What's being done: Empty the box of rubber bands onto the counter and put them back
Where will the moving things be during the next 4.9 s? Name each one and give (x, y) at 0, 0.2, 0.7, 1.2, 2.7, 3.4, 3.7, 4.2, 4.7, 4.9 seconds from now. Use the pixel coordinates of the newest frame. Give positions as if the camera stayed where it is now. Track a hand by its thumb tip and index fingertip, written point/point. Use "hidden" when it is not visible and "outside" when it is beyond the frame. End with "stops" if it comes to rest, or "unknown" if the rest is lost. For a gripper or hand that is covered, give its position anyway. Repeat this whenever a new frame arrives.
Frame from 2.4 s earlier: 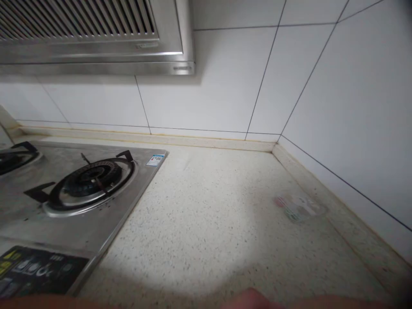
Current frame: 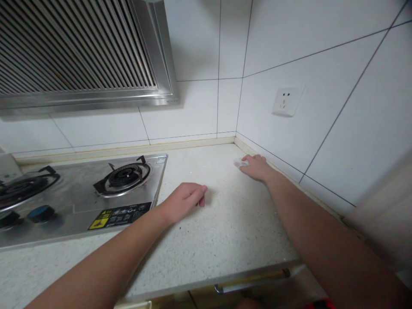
clear plastic compartment box: (241, 163) (240, 164) (227, 173) (224, 181) (224, 181) (222, 181) (222, 182) (217, 187) (210, 188) (206, 188)
clear plastic lid: (241, 161) (240, 162) (227, 171) (224, 178) (224, 178) (222, 179) (223, 180) (217, 184) (211, 186) (207, 186)
bunch of colored rubber bands: hidden hidden (226, 175) (223, 183) (223, 183) (222, 182) (222, 183) (217, 188) (210, 190) (206, 190)
left hand: (207, 188)/(202, 208) (205, 192)/(198, 207) (200, 189)/(193, 203) (200, 193)/(191, 205) (204, 197)/(189, 205) (202, 190)/(189, 201) (202, 190)/(190, 202) (201, 188)/(199, 193) (210, 202)/(205, 181) (208, 202)/(203, 181)
right hand: (239, 167)/(243, 161) (236, 166)/(243, 162) (226, 177)/(226, 170) (231, 166)/(230, 168) (231, 166)/(230, 168) (215, 186)/(213, 175) (217, 183)/(214, 176) (219, 197)/(213, 179) (211, 200)/(208, 182) (209, 200)/(204, 181)

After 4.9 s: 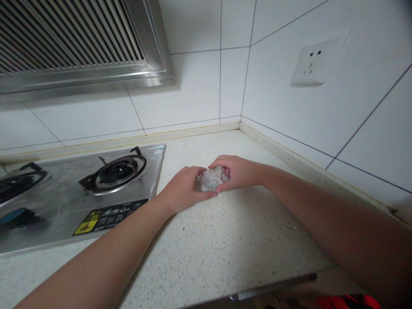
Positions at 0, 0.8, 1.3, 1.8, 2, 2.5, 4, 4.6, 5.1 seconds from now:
clear plastic compartment box: (212, 179) (213, 178) (214, 179) (213, 184) (215, 185) (216, 186) (218, 189) stops
clear plastic lid: (212, 177) (213, 175) (213, 176) (213, 180) (215, 181) (216, 183) (216, 182) (214, 174) (205, 167)
bunch of colored rubber bands: (212, 181) (212, 179) (213, 180) (213, 186) (215, 187) (216, 188) (218, 192) stops
left hand: (215, 195)/(208, 171) (211, 191)/(204, 171) (211, 191)/(205, 167) (214, 197)/(208, 167) (216, 199)/(208, 168) (218, 200)/(210, 169) (217, 204)/(211, 180) (212, 180)/(206, 185) (194, 167)/(194, 164)
right hand: (216, 193)/(209, 171) (222, 183)/(216, 169) (218, 190)/(213, 173) (220, 198)/(207, 176) (221, 199)/(207, 179) (223, 199)/(209, 183) (221, 194)/(214, 179) (217, 166)/(223, 176) (221, 154)/(218, 158)

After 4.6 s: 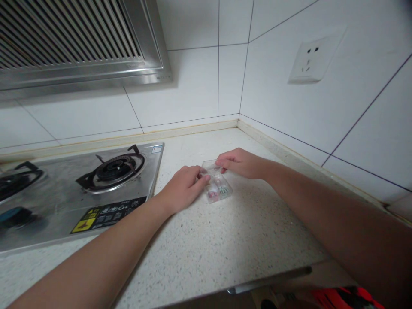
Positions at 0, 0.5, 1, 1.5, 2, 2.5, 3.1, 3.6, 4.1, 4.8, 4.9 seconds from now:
clear plastic compartment box: (218, 189) (218, 189) (218, 189) (218, 189) (217, 188) (215, 188) (216, 175) (218, 167) (223, 166) (219, 166) (218, 166)
clear plastic lid: (212, 171) (203, 164) (171, 151) stops
bunch of colored rubber bands: (218, 191) (218, 191) (218, 191) (218, 191) (217, 189) (216, 189) (216, 177) (218, 170) (221, 170) (214, 179) (214, 179)
left hand: (210, 177)/(205, 183) (192, 165)/(193, 162) (171, 158)/(169, 155) (184, 169)/(181, 167) (193, 170)/(190, 167) (205, 177)/(205, 173) (212, 184)/(213, 168) (209, 186)/(210, 167) (208, 189)/(213, 177) stops
right hand: (215, 164)/(221, 173) (219, 152)/(216, 156) (220, 163)/(218, 158) (220, 169)/(218, 166) (219, 192)/(211, 173) (226, 201)/(214, 178) (220, 184)/(210, 164) (220, 175)/(212, 152) (221, 175)/(210, 153) (218, 177)/(208, 153) (218, 178)/(207, 154)

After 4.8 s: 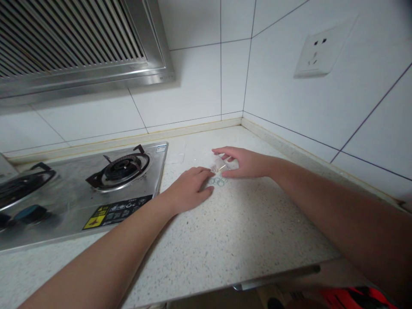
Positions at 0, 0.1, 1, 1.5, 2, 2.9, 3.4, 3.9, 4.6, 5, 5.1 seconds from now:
clear plastic compartment box: (223, 164) (222, 164) (227, 154) (216, 162) (207, 156) (176, 158) stops
left hand: (212, 188)/(215, 175) (213, 188)/(215, 176) (210, 186)/(211, 170) (216, 181)/(211, 164) (201, 164)/(200, 162) (168, 161)/(172, 157) (200, 171)/(199, 167) (213, 181)/(212, 176) (214, 181)/(212, 177) (206, 172)/(206, 166) (206, 172)/(206, 167)
right hand: (222, 175)/(212, 152) (222, 176)/(211, 152) (223, 164)/(219, 145) (215, 172)/(211, 146) (211, 166)/(211, 139) (222, 169)/(217, 160) (224, 176)/(219, 166) (226, 178)/(222, 174) (218, 180)/(214, 172) (218, 192)/(208, 180) (217, 188)/(209, 182)

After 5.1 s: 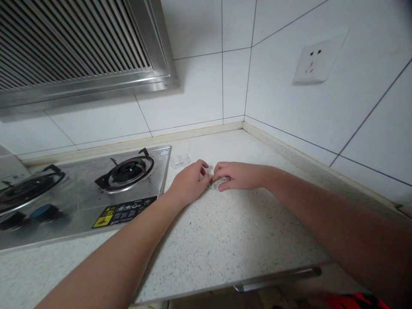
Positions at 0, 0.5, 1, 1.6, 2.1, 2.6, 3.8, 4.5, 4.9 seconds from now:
left hand: (208, 175)/(208, 170) (204, 173)/(206, 170) (200, 169)/(203, 168) (202, 172)/(205, 172) (203, 174)/(206, 176) (203, 173)/(204, 178) (204, 173)/(207, 168) (206, 177)/(210, 176) (207, 179)/(210, 180)
right hand: (219, 191)/(211, 185) (216, 179)/(213, 180) (212, 189)/(205, 176) (217, 186)/(215, 188) (222, 182)/(216, 177) (232, 193)/(212, 183) (222, 187)/(219, 186) (224, 176)/(217, 174) (238, 194)/(220, 183)

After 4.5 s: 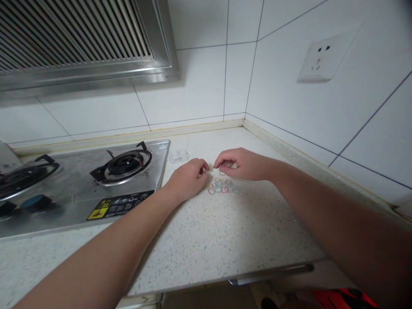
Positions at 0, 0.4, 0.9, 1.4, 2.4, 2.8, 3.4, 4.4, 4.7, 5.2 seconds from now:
bunch of colored rubber bands: (221, 185) (221, 185) (218, 186) (216, 189) (225, 170) (219, 185) stops
left hand: (205, 173)/(209, 172) (205, 174)/(209, 176) (204, 172)/(207, 175) (201, 169)/(204, 172) (202, 170)/(205, 173) (202, 172)/(205, 174) (201, 179)/(204, 179) (211, 195)/(216, 183) (214, 191)/(214, 187) (218, 190)/(216, 181)
right hand: (223, 173)/(216, 170) (236, 190)/(219, 179) (222, 187)/(217, 185) (220, 198)/(205, 186) (223, 174)/(216, 174) (222, 169)/(218, 168) (237, 165)/(229, 165) (226, 200)/(219, 183) (221, 199)/(218, 185) (222, 185)/(219, 177)

